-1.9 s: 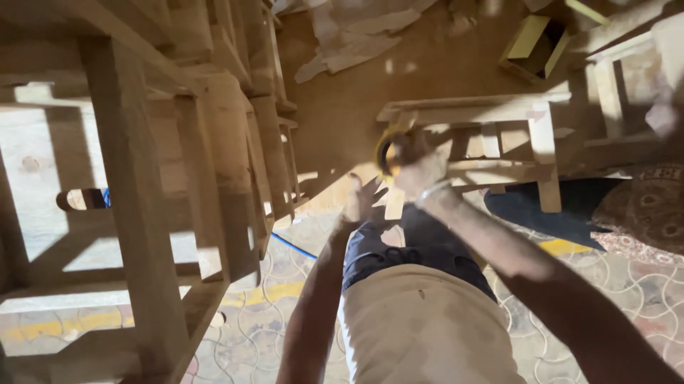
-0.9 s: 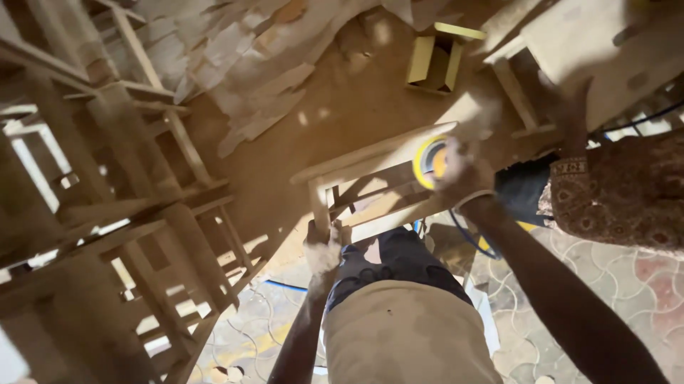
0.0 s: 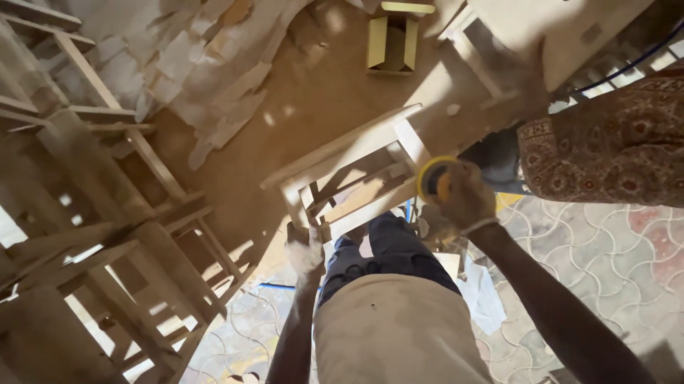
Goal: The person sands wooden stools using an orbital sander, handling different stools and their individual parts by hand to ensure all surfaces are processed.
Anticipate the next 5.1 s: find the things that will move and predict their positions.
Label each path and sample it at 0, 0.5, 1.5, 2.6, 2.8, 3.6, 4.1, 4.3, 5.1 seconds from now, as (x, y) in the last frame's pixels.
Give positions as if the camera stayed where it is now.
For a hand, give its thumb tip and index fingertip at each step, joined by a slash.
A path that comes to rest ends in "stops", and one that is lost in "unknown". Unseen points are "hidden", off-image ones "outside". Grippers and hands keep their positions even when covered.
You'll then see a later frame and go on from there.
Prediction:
yellow and black orbital sander: (440, 182) (448, 164) (426, 174) (383, 117) (316, 139) (376, 117) (341, 115) (411, 88) (426, 177)
wooden stool with slotted seat: (353, 176) (356, 185) (355, 183) (346, 187) (341, 177) (347, 174) (333, 169) (343, 154) (353, 151)
left hand: (314, 220)/(305, 225) (315, 229)/(307, 227) (315, 221)/(303, 225) (316, 219)/(292, 204) (315, 218)/(284, 202) (320, 211)/(296, 193) (320, 210)/(295, 198) (315, 205)/(290, 194) (320, 201)/(295, 186)
right hand: (433, 197)/(452, 163) (430, 182)/(454, 151) (410, 190)/(431, 166) (380, 132)/(389, 99) (314, 161)/(310, 137) (363, 96)/(361, 74) (342, 129)/(344, 101) (399, 101)/(409, 67) (424, 192)/(431, 173)

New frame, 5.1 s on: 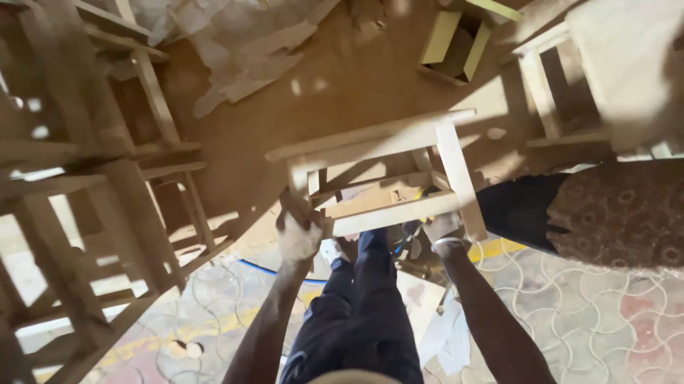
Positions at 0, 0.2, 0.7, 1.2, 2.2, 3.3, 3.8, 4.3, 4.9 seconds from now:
yellow and black orbital sander: (430, 205) (430, 209) (371, 235) (360, 195) (335, 240) (341, 178) (396, 165) (406, 161) (382, 196)
wooden stool with slotted seat: (376, 176) (380, 170) (384, 192) (385, 177) (384, 180) (389, 173) (387, 173) (383, 168) (398, 167)
left hand: (315, 213)/(290, 188) (317, 206)/(304, 193) (317, 228)/(314, 224) (317, 216)/(287, 194) (319, 215)/(293, 193) (321, 216)/(301, 197) (317, 211)/(287, 187) (319, 207)/(289, 183) (346, 208)/(312, 190)
right hand: (423, 220)/(436, 202) (424, 211)/(432, 192) (371, 235)/(371, 213) (355, 211)/(356, 197) (332, 244)/(333, 225) (338, 177)/(341, 165) (379, 168)/(388, 151) (386, 175)/(398, 158) (382, 219)/(393, 199)

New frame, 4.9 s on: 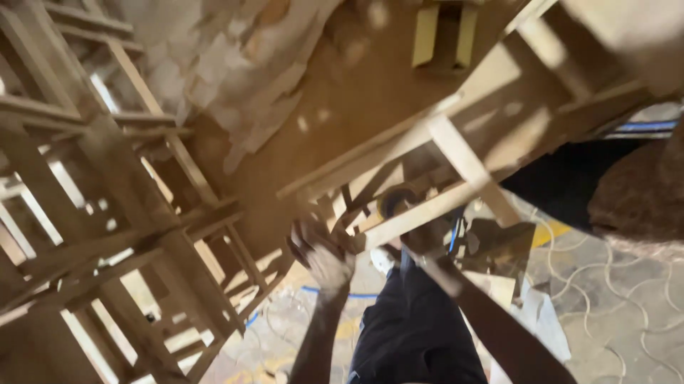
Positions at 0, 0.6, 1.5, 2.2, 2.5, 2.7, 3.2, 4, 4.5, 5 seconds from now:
yellow and black orbital sander: (397, 204) (578, 257) (219, 236) (259, 296) (222, 243) (288, 217) (439, 250) (444, 248) (336, 265) (410, 270)
wooden stool with slotted seat: (390, 179) (373, 185) (337, 188) (335, 178) (348, 184) (358, 191) (357, 181) (351, 192) (343, 199) (335, 197)
left hand: (347, 229)/(309, 218) (356, 212)/(347, 202) (306, 240)/(305, 227) (302, 237)/(316, 226) (308, 237)/(318, 225) (309, 236)/(322, 226) (309, 229)/(319, 226) (299, 243)/(312, 234) (295, 249)/(316, 241) (295, 243)/(268, 215)
right hand: (401, 227)/(408, 205) (557, 273)/(615, 256) (222, 250)/(211, 212) (275, 302)/(243, 281) (236, 259)/(208, 216) (284, 226)/(278, 202) (440, 271)/(434, 216) (450, 240)/(444, 219) (345, 280)/(342, 254) (411, 285)/(410, 265)

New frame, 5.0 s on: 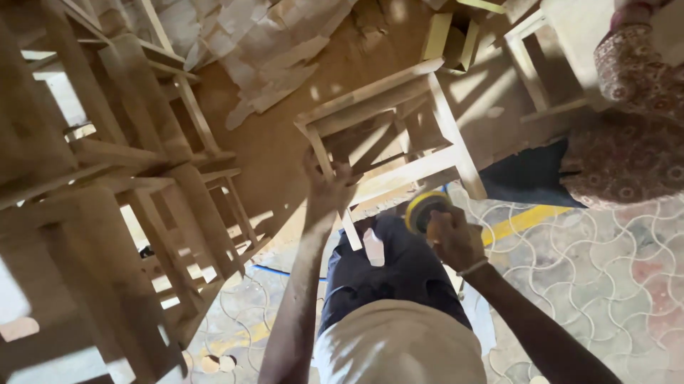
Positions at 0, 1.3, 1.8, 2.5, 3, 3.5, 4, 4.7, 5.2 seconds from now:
yellow and black orbital sander: (431, 215) (374, 166) (381, 168) (375, 214) (378, 140) (380, 144) (361, 150) (357, 150) (389, 133)
wooden stool with slotted seat: (385, 139) (397, 129) (397, 130) (398, 133) (400, 136) (396, 129) (402, 125) (399, 131) (395, 132)
left hand: (343, 176)/(319, 151) (351, 165)/(327, 133) (354, 162)/(321, 132) (351, 167)/(323, 139) (355, 169)/(324, 138) (356, 166)/(329, 132) (360, 163)/(325, 130) (355, 171)/(327, 132) (362, 172)/(333, 131)
right hand: (429, 229)/(433, 210) (378, 186)/(382, 180) (381, 182)/(381, 172) (369, 219)/(353, 200) (369, 150)/(378, 121) (378, 146)/(383, 129) (356, 158)/(361, 131) (350, 152)/(349, 141) (389, 152)/(395, 128)

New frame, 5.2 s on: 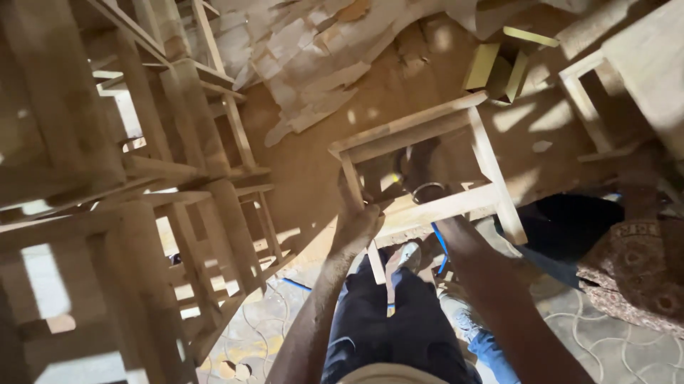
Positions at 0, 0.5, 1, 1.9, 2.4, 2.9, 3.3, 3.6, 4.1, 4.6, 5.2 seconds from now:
yellow and black orbital sander: (409, 166) (460, 264) (389, 126) (416, 88) (403, 112) (487, 76) (464, 87) (507, 83) (477, 212) (463, 225) (562, 288)
wooden stool with slotted seat: (417, 171) (415, 167) (423, 175) (425, 166) (409, 169) (419, 167) (420, 174) (417, 168) (408, 172) (427, 157) (422, 170)
left hand: (380, 207)/(354, 165) (373, 197)/(362, 178) (372, 197)/(359, 174) (374, 189)/(360, 167) (369, 195)/(356, 177) (372, 191)/(359, 171) (375, 197)/(360, 178) (373, 195)/(358, 175) (363, 196)/(352, 178) (399, 182)/(394, 154) (364, 184)/(354, 172)
right hand: (408, 185)/(416, 162) (469, 271)/(464, 244) (392, 130)/(369, 105) (406, 79)/(382, 54) (394, 130)/(384, 121) (482, 84)/(456, 49) (469, 108)/(469, 76) (497, 107)/(502, 72) (464, 208)/(476, 182) (462, 233)/(473, 214) (548, 299)/(587, 278)

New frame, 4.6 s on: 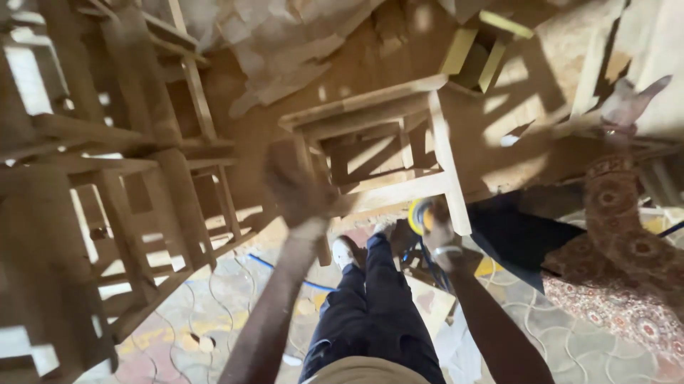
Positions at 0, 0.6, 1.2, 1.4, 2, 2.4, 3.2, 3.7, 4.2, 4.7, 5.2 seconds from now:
yellow and black orbital sander: (425, 218) (499, 296) (392, 202) (313, 227) (475, 216) (513, 297) (503, 252) (477, 281) (437, 266) (407, 266) (428, 267)
wooden stool with slotted seat: (372, 155) (381, 162) (384, 170) (381, 167) (377, 173) (384, 125) (339, 212) stops
white round sanding disc: hidden hidden hidden hidden hidden hidden (501, 246) (474, 294) (415, 266) (359, 254) (366, 255)
left hand: (344, 177)/(339, 147) (317, 171)/(310, 155) (274, 198)/(305, 188) (249, 208)/(290, 193) (322, 151)/(319, 174) (334, 209)/(330, 201) (341, 290)/(318, 258) (476, 331)/(461, 257) (416, 291)/(408, 248) (371, 269)/(379, 241) (337, 240)/(330, 244)
right hand: (423, 225)/(436, 207) (484, 305)/(525, 290) (389, 217)/(394, 187) (318, 243)/(306, 223) (456, 230)/(492, 205) (488, 302)/(545, 295) (510, 248)/(494, 205) (490, 278)/(454, 225) (440, 287)/(444, 236) (402, 286)/(423, 235) (432, 284)/(442, 232)

